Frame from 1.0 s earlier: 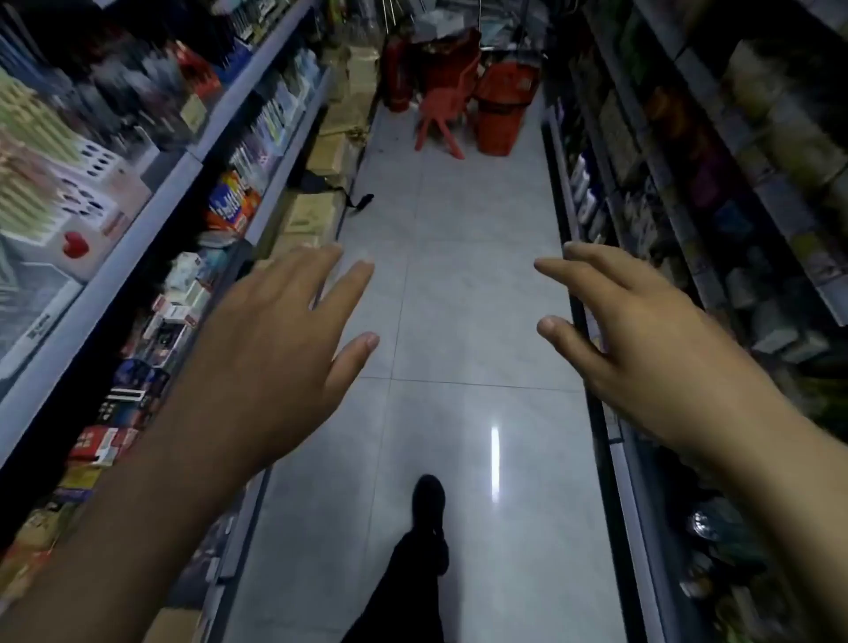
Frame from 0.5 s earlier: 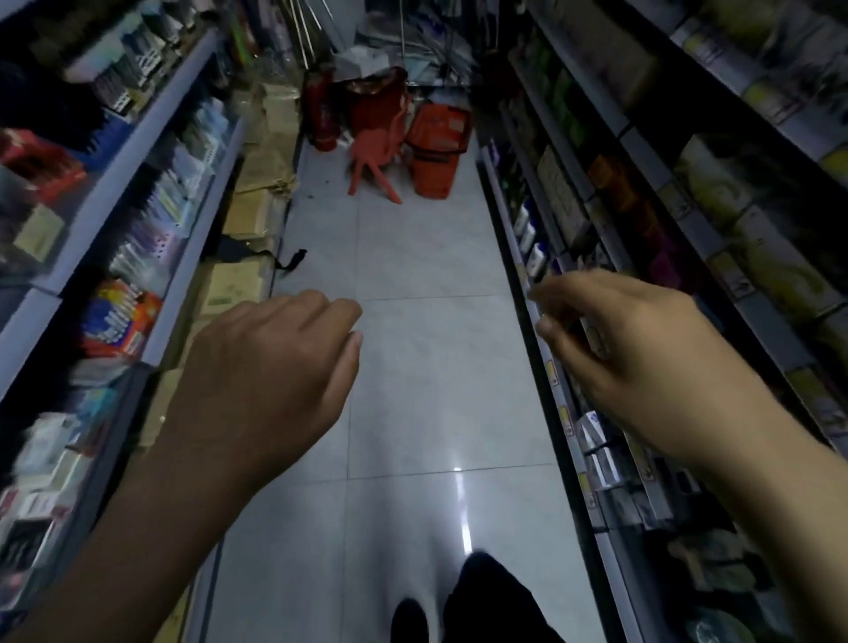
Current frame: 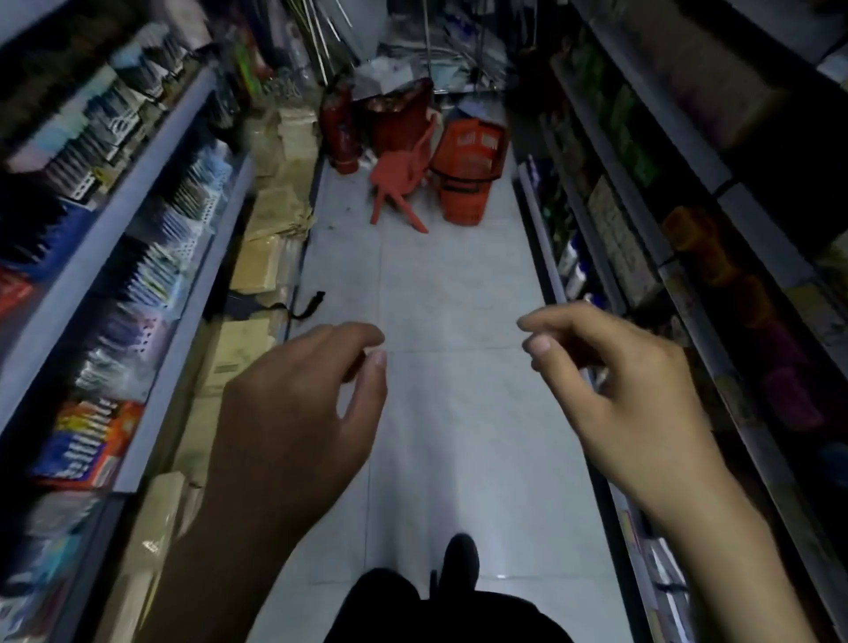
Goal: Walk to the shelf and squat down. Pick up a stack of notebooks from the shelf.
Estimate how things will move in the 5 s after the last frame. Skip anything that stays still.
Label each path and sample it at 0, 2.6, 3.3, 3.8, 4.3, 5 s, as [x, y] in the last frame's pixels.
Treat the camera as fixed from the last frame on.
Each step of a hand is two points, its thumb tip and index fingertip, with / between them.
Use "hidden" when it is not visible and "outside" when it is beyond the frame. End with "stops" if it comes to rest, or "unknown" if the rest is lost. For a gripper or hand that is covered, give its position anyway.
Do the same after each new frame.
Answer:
small brown notebooks with window drawing: hidden hidden [277, 187] [277, 187] [277, 187] [273, 205]
left hand: [373, 353]/[377, 344] outside [238, 25]/[242, 34] unknown
right hand: [536, 343]/[518, 328] outside [237, 17]/[238, 22] [275, 124]/[273, 128] [294, 108]/[292, 112] [277, 192]/[265, 193]

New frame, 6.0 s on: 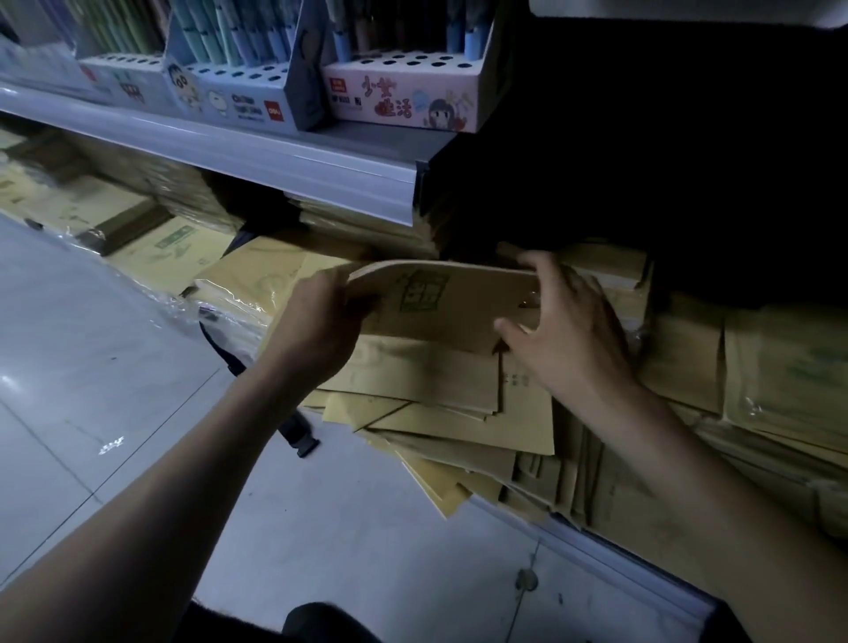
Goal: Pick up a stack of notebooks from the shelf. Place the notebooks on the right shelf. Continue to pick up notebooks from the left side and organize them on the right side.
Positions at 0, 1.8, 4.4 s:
small brown notebooks with window drawing: [437, 302] outside outside
left hand: [371, 295]/[383, 278] [827, 582]/[821, 548] [636, 516]/[639, 504]
right hand: [496, 315]/[514, 259] outside [786, 604]/[767, 545]

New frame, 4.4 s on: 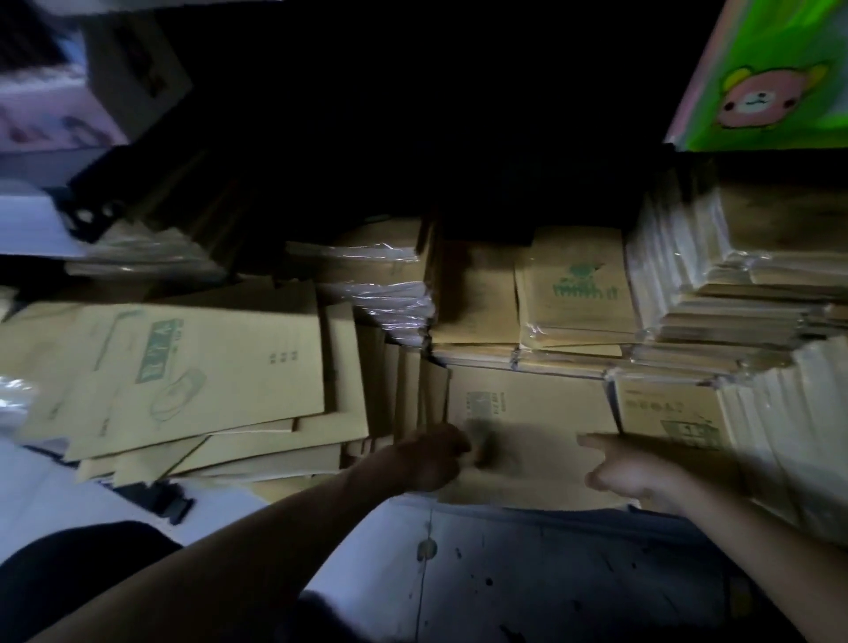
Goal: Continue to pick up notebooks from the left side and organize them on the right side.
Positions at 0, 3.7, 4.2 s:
large tan notebook with green title: [199, 371] [336, 320] [551, 444]
left hand: [460, 457]/[470, 445] [184, 311]/[207, 329] [485, 436]/[485, 424]
right hand: [589, 483]/[578, 439] [433, 379]/[449, 333] [636, 477]/[635, 445]

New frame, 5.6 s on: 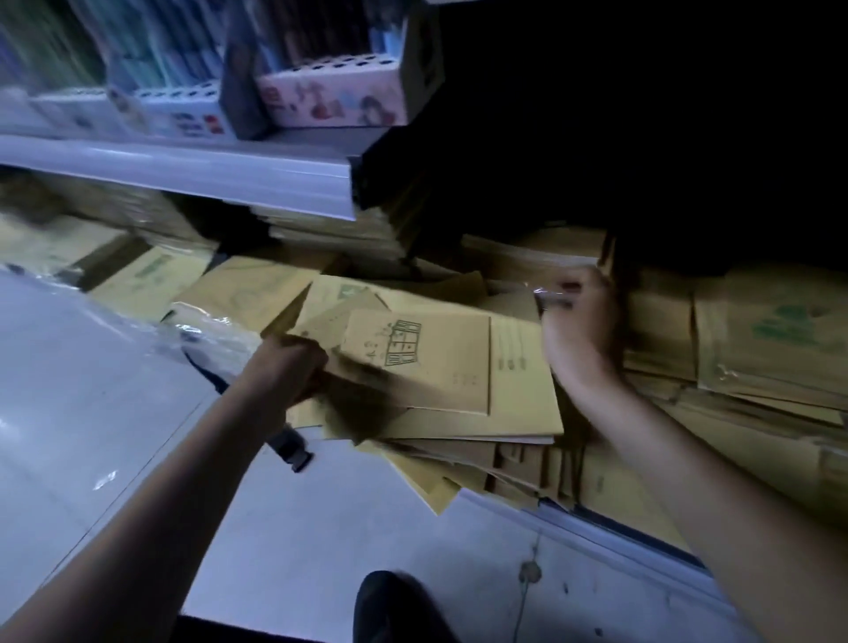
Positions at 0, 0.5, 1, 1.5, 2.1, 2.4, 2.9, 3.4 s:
small brown notebooks with window drawing: [413, 361] [397, 346] [417, 329] [431, 336] [496, 338] [717, 415] outside outside
left hand: [324, 352]/[335, 348] [339, 345]/[332, 350] [370, 347]/[359, 317] [364, 363]/[353, 331] [428, 320]/[453, 297] [670, 370]/[703, 344] outside outside/[844, 595]
right hand: [551, 313]/[547, 280] [408, 391]/[428, 342] [433, 341]/[444, 348] [455, 352]/[485, 331] [553, 353]/[577, 296] [763, 440]/[753, 394] outside outside

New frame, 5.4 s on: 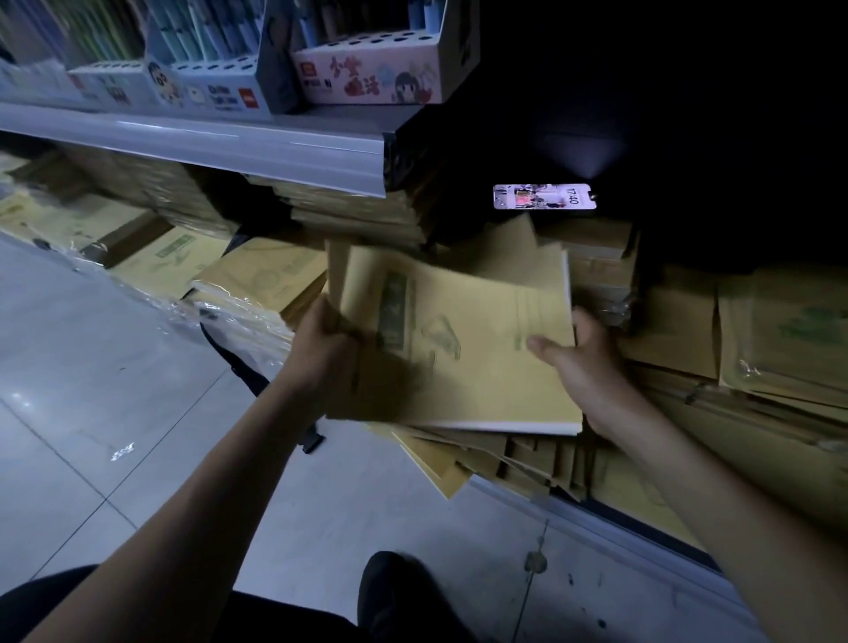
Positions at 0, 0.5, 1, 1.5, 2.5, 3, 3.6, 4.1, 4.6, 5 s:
stack of large tan composition notebooks: [450, 342] [487, 286] [769, 498] [730, 473] [727, 470] [727, 470] [727, 470] hidden hidden hidden
large tan math notebooks with green title: hidden [442, 356] [442, 356] [442, 356] [421, 342] [453, 307] [479, 284] [727, 472] [700, 471] [713, 476]
left hand: [376, 332]/[364, 302] [387, 323]/[392, 284] [663, 466]/[649, 422] [636, 505]/[662, 447] [340, 372]/[337, 371] [348, 335]/[356, 293] [379, 318]/[384, 276] [643, 441]/[639, 411] [621, 492]/[659, 442] [641, 427]/[667, 395]
right hand: [529, 332]/[534, 313] [563, 316]/[567, 298] [841, 533]/[833, 514] [805, 529]/[841, 495] [500, 363]/[517, 351] [534, 333]/[559, 297] [554, 326]/[562, 312] [814, 529]/[820, 503] [790, 523]/[829, 495] [703, 432]/[735, 399]

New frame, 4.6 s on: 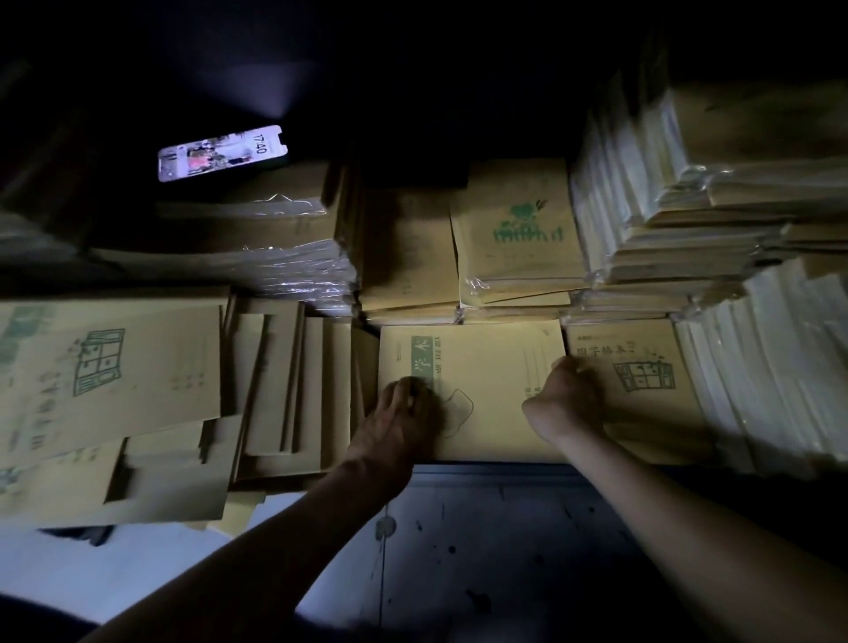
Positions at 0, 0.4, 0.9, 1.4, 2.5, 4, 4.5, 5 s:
small brown notebook with window drawing: [113, 374] [113, 374] [111, 381] [71, 447] [377, 317] [633, 378] hidden hidden
stack of large tan math notebooks: [26, 338] [26, 338] [26, 338] [26, 338] [26, 338] [26, 338] [69, 386] [76, 362]
left hand: [416, 440]/[435, 378] [385, 385]/[405, 341] outside outside [315, 315]/[266, 245] [347, 322]/[346, 330] unknown
right hand: [545, 405]/[568, 365] [452, 360]/[471, 317] [91, 441]/[111, 369] [113, 429]/[132, 362] [415, 333]/[416, 293] [411, 320]/[411, 311] [169, 379]/[207, 355] [170, 339]/[187, 311]

